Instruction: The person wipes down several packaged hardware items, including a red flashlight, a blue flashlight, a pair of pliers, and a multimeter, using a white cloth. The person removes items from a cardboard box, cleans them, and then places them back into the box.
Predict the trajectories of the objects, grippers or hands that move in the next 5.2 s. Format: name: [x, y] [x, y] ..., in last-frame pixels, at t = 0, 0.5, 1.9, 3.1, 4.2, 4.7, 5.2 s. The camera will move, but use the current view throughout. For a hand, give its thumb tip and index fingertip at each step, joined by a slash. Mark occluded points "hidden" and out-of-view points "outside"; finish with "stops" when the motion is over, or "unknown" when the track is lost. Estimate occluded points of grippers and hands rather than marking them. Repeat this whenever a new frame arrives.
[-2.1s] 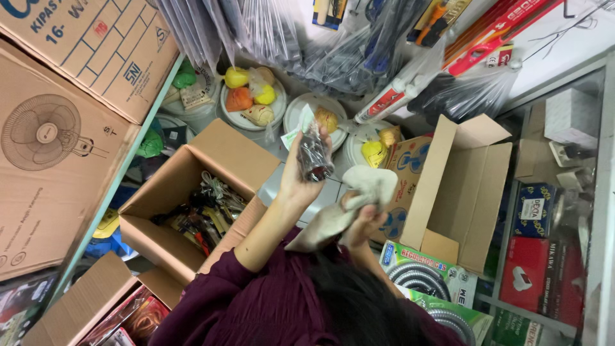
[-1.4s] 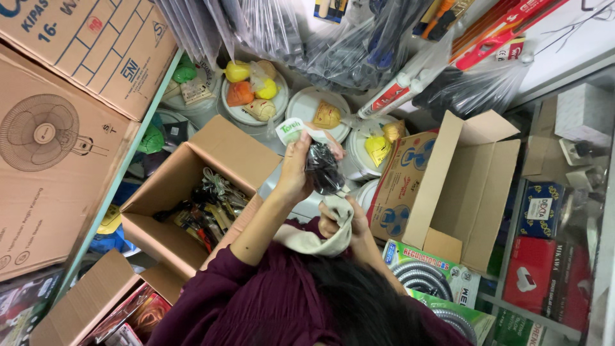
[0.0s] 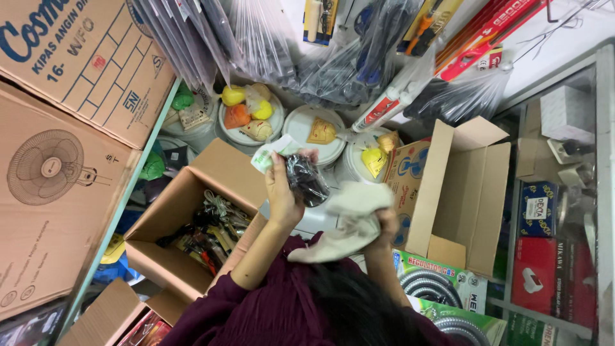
white cloth: [351, 219] [338, 178] [299, 62] outside outside outside outside
bagged black plug: [298, 173] [328, 197] [266, 62] outside outside outside hidden
left hand: [274, 157]/[300, 153] [325, 184]/[333, 182] [267, 89]/[254, 67] unknown
right hand: [372, 209]/[363, 193] [362, 183]/[342, 175] [292, 66]/[285, 62] unknown

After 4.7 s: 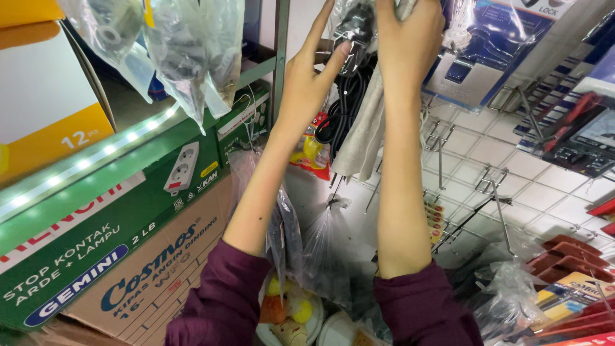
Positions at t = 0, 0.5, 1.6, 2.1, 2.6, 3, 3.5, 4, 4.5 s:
white cloth: [365, 120] [398, 138] outside outside outside outside outside outside outside
left hand: [349, 48]/outside [346, 107]/[343, 87] outside outside outside outside outside outside outside
right hand: outside [465, 75]/[468, 92] outside outside outside outside outside outside outside

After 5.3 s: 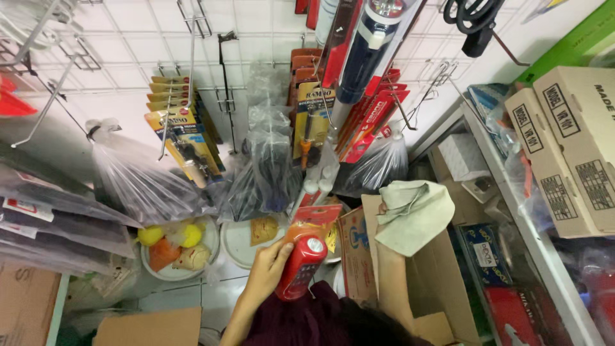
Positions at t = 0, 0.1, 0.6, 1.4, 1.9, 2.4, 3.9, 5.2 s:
white cloth: [415, 214] [395, 242] [326, 248] [375, 254] [307, 253] [333, 273] [499, 40] [485, 15]
red flashlight in orange blister pack: [306, 252] [301, 244] [290, 253] [266, 234] [244, 228] [280, 230] [443, 139] [456, 35]
left hand: [291, 239]/[295, 238] [290, 240]/[292, 236] [293, 262]/[308, 225] [259, 236]/[285, 217] [242, 239]/[268, 216] [267, 235]/[284, 227] [374, 168]/[374, 177] [431, 34]/[425, 52]
right hand: [351, 220]/[354, 212] [333, 240]/[341, 231] [332, 237]/[335, 229] [343, 237]/[357, 223] [313, 247]/[319, 231] [316, 253]/[321, 240] [482, 9]/outside [472, 6]/outside

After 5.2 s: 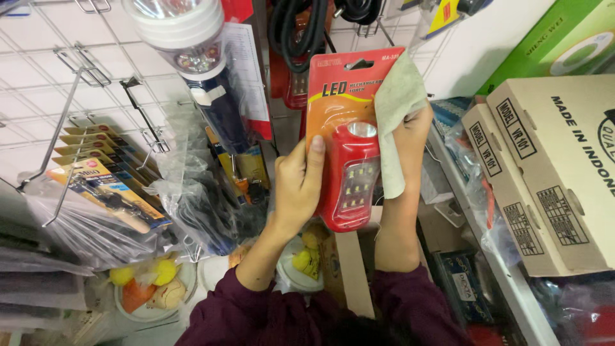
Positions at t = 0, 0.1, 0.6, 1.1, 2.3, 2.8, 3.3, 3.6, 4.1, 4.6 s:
white cloth: [396, 106] [389, 107] [381, 95] [371, 83] [370, 104] [343, 99] [364, 93] [342, 112] [374, 127] [426, 290]
red flashlight in orange blister pack: [351, 139] [345, 140] [338, 135] [332, 118] [325, 130] [310, 111] [291, 80] [298, 87] [350, 89] [350, 89]
left hand: [317, 140]/[323, 152] [314, 140]/[321, 150] [310, 99]/[308, 78] [313, 76]/[312, 69] [284, 29]/[296, 39] [281, 40]/[282, 40] [266, 33]/[265, 25] [269, 38]/[265, 26] [276, 108]/[262, 86] [334, 247]/[345, 245]
right hand: [379, 97]/[385, 80] [375, 96]/[381, 78] [378, 84]/[380, 67] [364, 74]/[365, 60] [364, 47]/[353, 47] [343, 42]/[344, 37] [366, 93]/[380, 74] [344, 104]/[345, 75] [379, 136]/[401, 111] [434, 285]/[431, 277]

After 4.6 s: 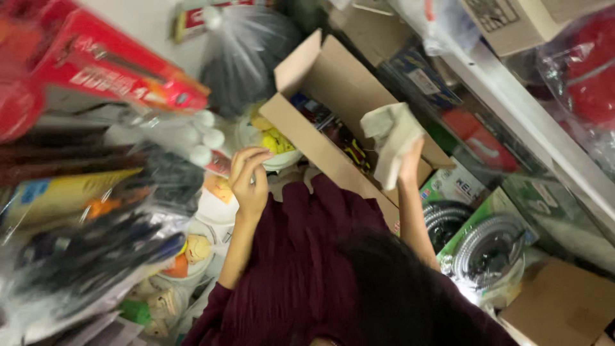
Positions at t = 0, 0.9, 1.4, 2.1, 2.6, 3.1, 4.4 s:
white cloth: [392, 136] [344, 138] [345, 122] [374, 194] [374, 206] [258, 246] outside
multimeter in blue pack: [312, 111] [312, 111] [323, 113] [315, 148] [294, 174] [259, 220] [155, 283]
left hand: [260, 162]/[269, 155] [333, 169]/[343, 162] [324, 169]/[334, 160] [306, 157]/[312, 141] [276, 216]/[294, 174] [205, 263]/[226, 242] outside
right hand: [398, 128]/[394, 119] [336, 129]/[343, 127] [336, 115]/[343, 118] [371, 171]/[362, 169] [331, 205]/[347, 161] [225, 239]/[219, 212] outside

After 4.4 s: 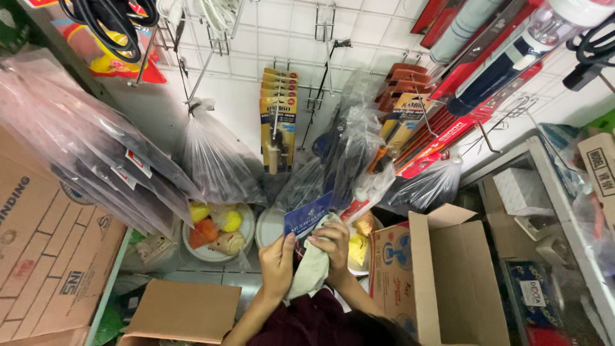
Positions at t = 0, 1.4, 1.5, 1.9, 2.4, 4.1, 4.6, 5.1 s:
white cloth: [312, 264] [354, 238] [365, 235] [363, 244] [351, 251] outside outside [362, 9]
multimeter in blue pack: [307, 226] [284, 229] [288, 235] [326, 252] [315, 226] [353, 1] hidden hidden
left hand: [291, 235]/[296, 244] [250, 225]/[271, 228] [265, 224]/[278, 236] [305, 242]/[304, 253] [287, 211]/[290, 228] outside unknown
right hand: [306, 252]/[313, 240] [337, 225]/[339, 219] [349, 222]/[349, 216] [366, 212]/[364, 211] [346, 213]/[339, 206] outside outside outside

